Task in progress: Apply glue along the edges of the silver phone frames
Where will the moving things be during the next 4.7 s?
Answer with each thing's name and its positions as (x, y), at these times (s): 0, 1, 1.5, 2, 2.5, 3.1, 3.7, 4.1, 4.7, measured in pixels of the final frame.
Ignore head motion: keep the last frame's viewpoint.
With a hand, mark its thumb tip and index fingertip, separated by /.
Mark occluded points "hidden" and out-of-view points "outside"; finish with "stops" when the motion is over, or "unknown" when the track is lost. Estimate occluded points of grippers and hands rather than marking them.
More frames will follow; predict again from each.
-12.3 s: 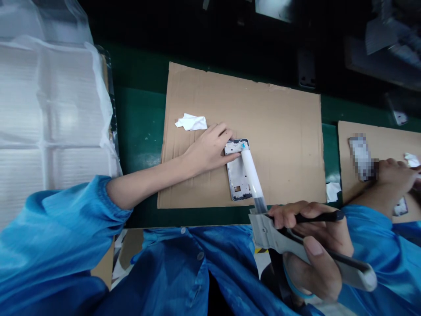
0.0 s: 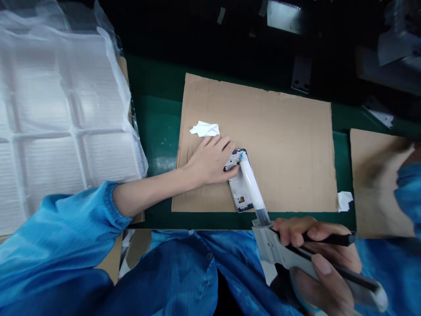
right hand: (333, 235)/(317, 223) (315, 258)/(311, 243) (315, 259)/(309, 243) (315, 262)/(310, 243) stops

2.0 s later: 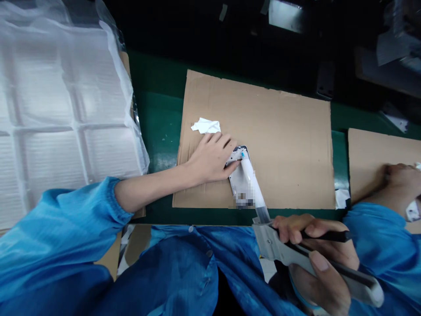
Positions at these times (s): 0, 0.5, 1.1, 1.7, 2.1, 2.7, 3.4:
right hand: (314, 254)/(309, 235) (311, 255)/(309, 236) (314, 255)/(309, 237) (312, 257)/(310, 238) (314, 259)/(310, 238) (312, 256)/(311, 238) (311, 262)/(310, 238)

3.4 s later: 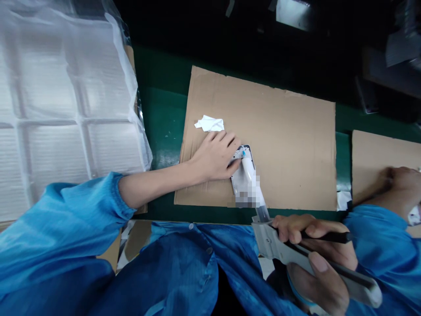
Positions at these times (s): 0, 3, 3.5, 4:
glue gun with white tube: (284, 248) hidden (317, 239) (304, 237)
silver phone frame: (243, 176) (299, 39) stops
silver phone frame: hidden (239, 172) (253, 163) (248, 171)
left hand: (238, 159)/(237, 150) (205, 181)/(211, 168) (244, 171)/(248, 156) (252, 167)/(243, 142)

